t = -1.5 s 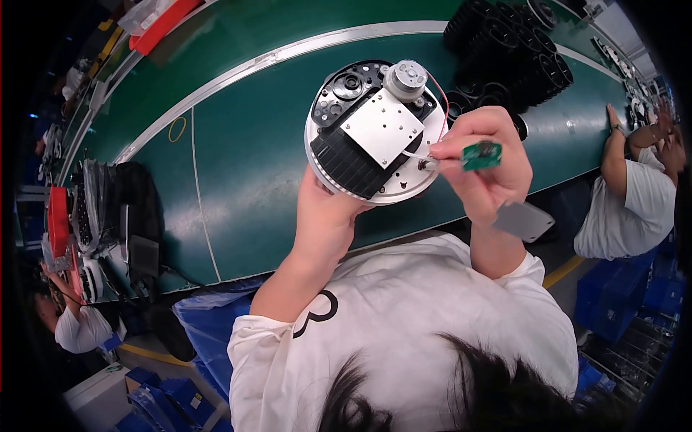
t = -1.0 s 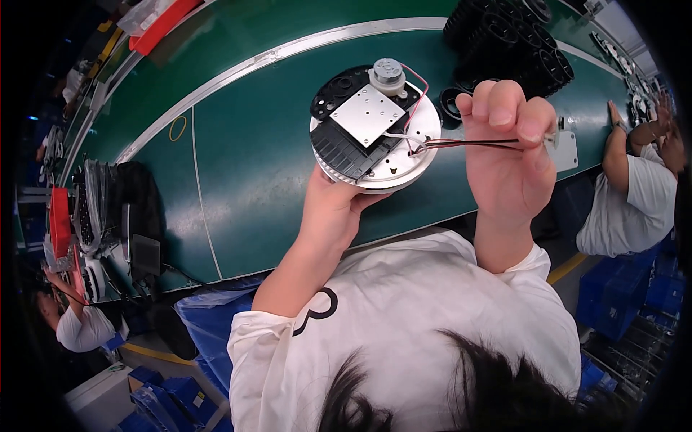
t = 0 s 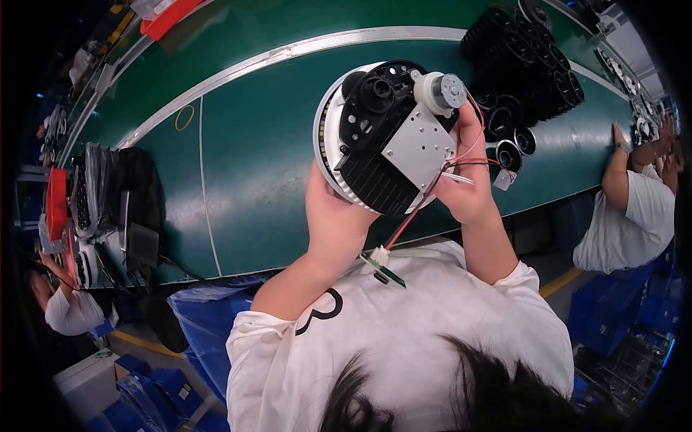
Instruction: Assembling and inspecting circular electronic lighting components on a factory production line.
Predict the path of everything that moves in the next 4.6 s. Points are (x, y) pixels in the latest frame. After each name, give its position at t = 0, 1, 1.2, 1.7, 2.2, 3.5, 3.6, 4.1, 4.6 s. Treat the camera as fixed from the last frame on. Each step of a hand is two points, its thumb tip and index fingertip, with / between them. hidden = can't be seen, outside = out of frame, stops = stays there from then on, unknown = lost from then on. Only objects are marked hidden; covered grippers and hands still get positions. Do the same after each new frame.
round lighting assembly with motor and wires: (389, 137) (402, 148) (397, 144) (404, 172) (468, 169) (531, 185) (531, 183) (402, 129) outside
left hand: (401, 186)/(354, 136) (416, 219)/(367, 138) (409, 226)/(375, 136) (363, 196)/(362, 146) (316, 178)/(355, 140) (329, 196)/(332, 145) (338, 198)/(324, 139) (356, 203)/(315, 126) (241, 20)/(226, 5)
right hand: (425, 178)/(439, 92) (468, 181)/(483, 97) (462, 167)/(482, 95) (430, 212)/(428, 126) (399, 168)/(388, 139) (458, 189)/(432, 132) (454, 189)/(430, 133) (422, 160)/(407, 141) (390, 197)/(382, 189)

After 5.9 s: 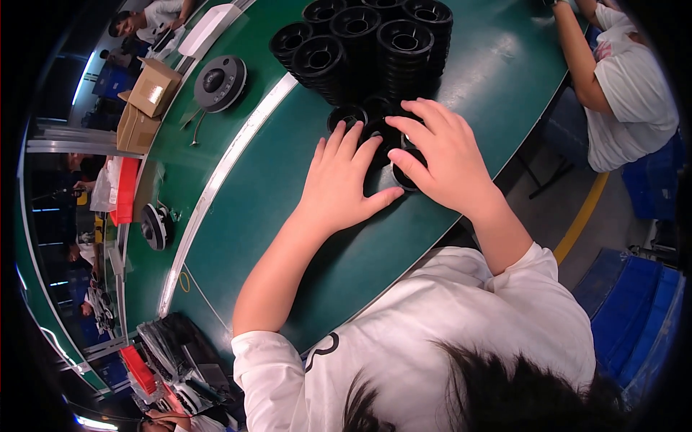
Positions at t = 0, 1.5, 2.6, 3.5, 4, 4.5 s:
black plastic ring with silver rim: (328, 183) (328, 183) (328, 183) (328, 183) (328, 183) (327, 142)
black plastic ring with silver rim: (347, 119) (334, 156) (345, 114) (367, 86) hidden hidden
black plastic ring with silver rim: (378, 140) (363, 131) stops
black plastic ring with silver rim: (409, 171) (416, 167) (416, 167) (412, 143) (368, 71) (361, 69)
black plastic ring with silver rim: (414, 136) (424, 117) (377, 107) hidden hidden hidden
left hand: (393, 190)/(376, 141) (314, 179)/(320, 163) (338, 144)/(339, 137) (339, 117)/(340, 103) (294, 170)/(305, 158) (304, 168)/(319, 157)
right hand: (398, 155)/(400, 124) (441, 142)/(440, 136) (405, 111)/(395, 105) (437, 166)/(434, 152) (387, 90)/(387, 83) (375, 82)/(373, 76)

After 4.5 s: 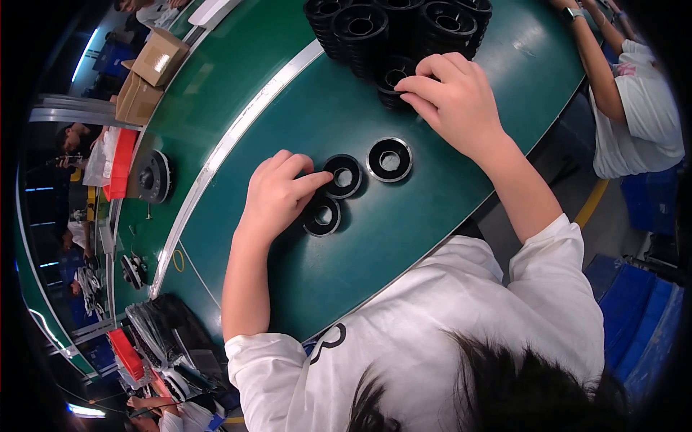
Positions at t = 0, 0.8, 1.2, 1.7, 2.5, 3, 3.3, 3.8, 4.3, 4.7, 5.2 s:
black plastic ring with silver rim: (321, 215) (321, 215) (321, 215) (321, 215) (318, 189) (325, 147) (356, 71) (374, 46) (366, 47) stops
black plastic ring with silver rim: (342, 176) (389, 77) (393, 64) (389, 60) hidden hidden hidden hidden hidden hidden hidden
black plastic ring with silver rim: (389, 160) (389, 160) (389, 160) (384, 146) (381, 58) (380, 54) (386, 53) hidden hidden hidden hidden
left hand: (311, 185)/(329, 176) (360, 106)/(370, 94) (369, 86)/(380, 79) (337, 139)/(344, 121) (315, 213)/(316, 205) (315, 174)/(318, 163) (338, 99)/(348, 88) (360, 68)/(372, 56) (340, 75)/(350, 50) (345, 52)/(335, 14) (351, 37)/(336, 9)
right hand: (413, 96)/(411, 89) (448, 110)/(440, 100) (454, 132)/(444, 124) (418, 157)/(413, 143) (399, 84)/(399, 77) (396, 74)/(392, 64) (418, 78)/(410, 67) (458, 103)/(450, 97) (449, 105)/(442, 99) (437, 102)/(430, 96) (430, 102)/(422, 97)

